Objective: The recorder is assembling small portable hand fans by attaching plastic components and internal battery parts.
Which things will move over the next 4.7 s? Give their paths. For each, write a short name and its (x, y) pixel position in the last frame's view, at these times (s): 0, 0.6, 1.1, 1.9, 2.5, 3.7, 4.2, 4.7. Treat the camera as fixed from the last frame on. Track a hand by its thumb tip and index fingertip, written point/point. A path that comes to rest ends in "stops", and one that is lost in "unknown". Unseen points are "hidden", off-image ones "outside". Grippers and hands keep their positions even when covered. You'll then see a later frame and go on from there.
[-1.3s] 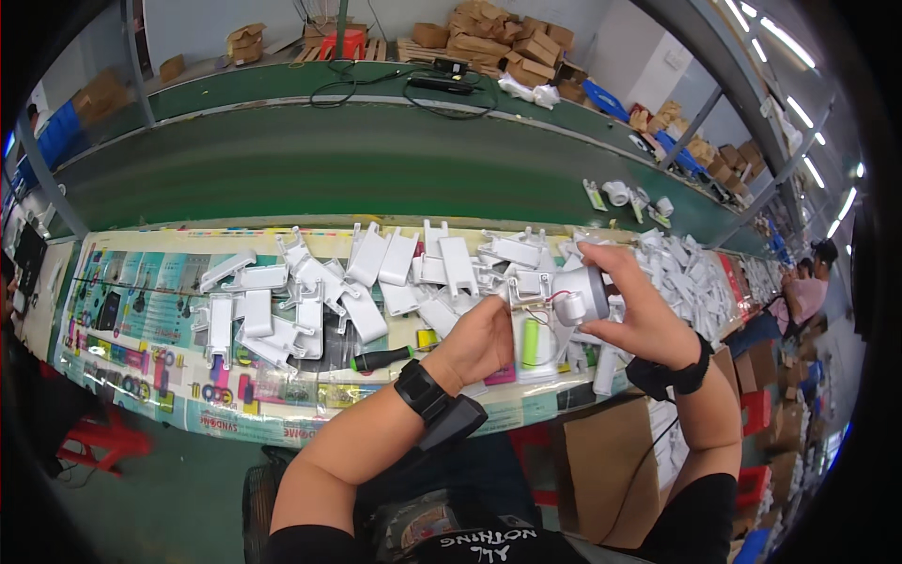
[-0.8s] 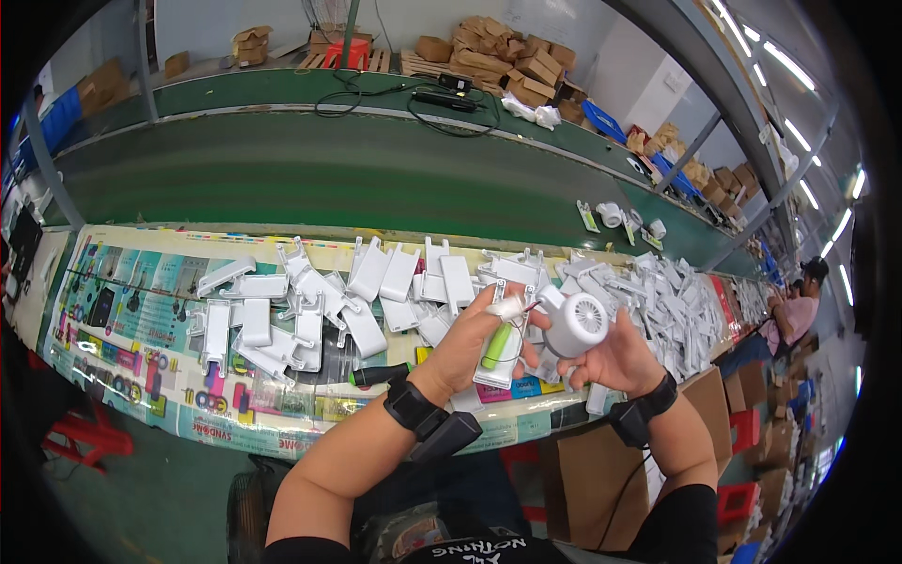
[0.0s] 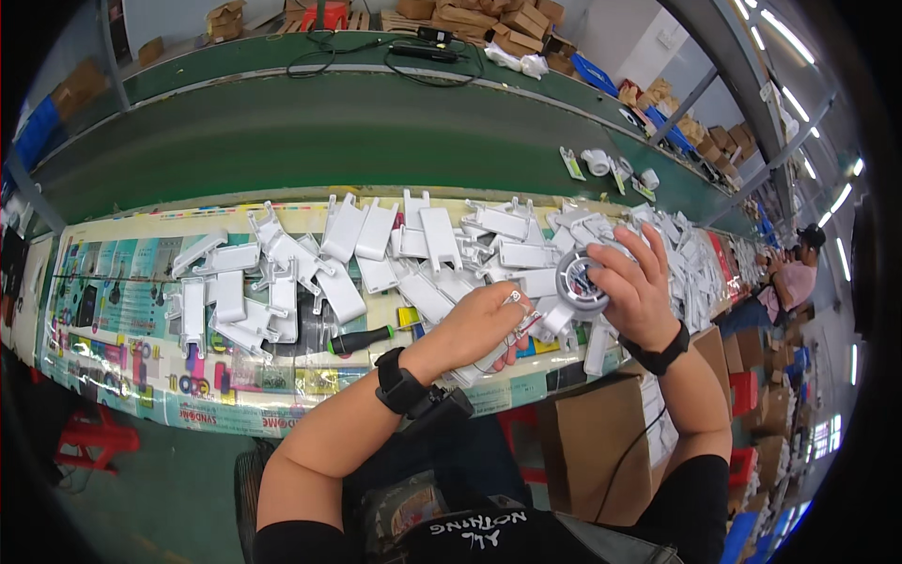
white hand fan with green battery: (552, 307) (565, 315) (565, 319) (559, 321) (511, 264) (434, 224) (429, 238) (417, 241)
left hand: (519, 313)/(530, 317) (536, 336)/(535, 330) (530, 344)/(531, 332) (529, 356)/(526, 329) (514, 275)/(523, 279) (452, 239)/(461, 205) (471, 253)/(462, 217) (452, 250)/(433, 214)
right hand: (602, 279)/(595, 274) (610, 289)/(604, 288) (611, 306)/(595, 300) (585, 340)/(565, 281) (544, 260)/(538, 219) (536, 286)/(543, 275) (522, 287)/(531, 278) (514, 283)/(548, 233)

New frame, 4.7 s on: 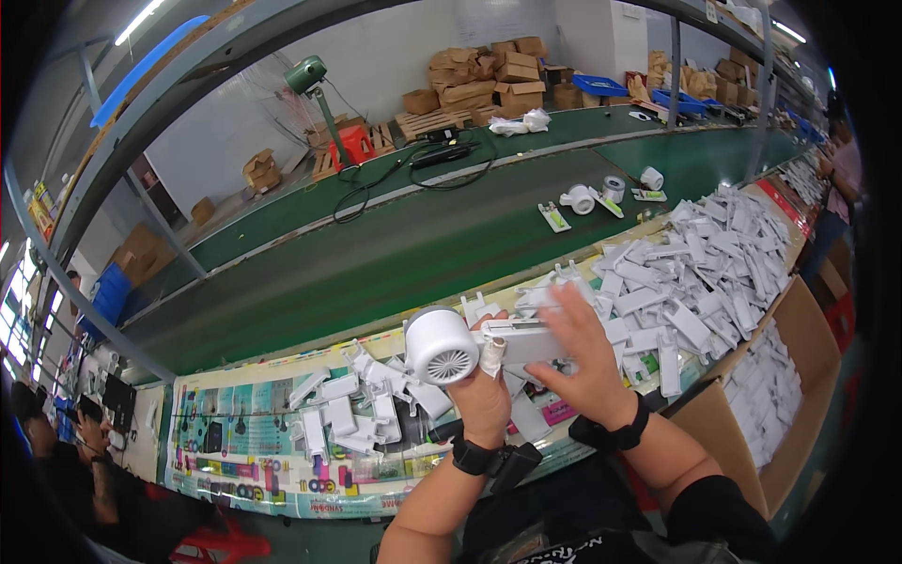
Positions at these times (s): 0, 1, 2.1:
white hand fan with green battery: (462, 344) (436, 360) (458, 319)
white plastic handle cover: (527, 345) (514, 393) (500, 324)
left hand: (490, 342)/(470, 318) (461, 367)/(460, 337) (449, 320)/(483, 302)
right hand: (544, 351)/(555, 302) (534, 401)/(558, 384) (535, 308)/(533, 357)

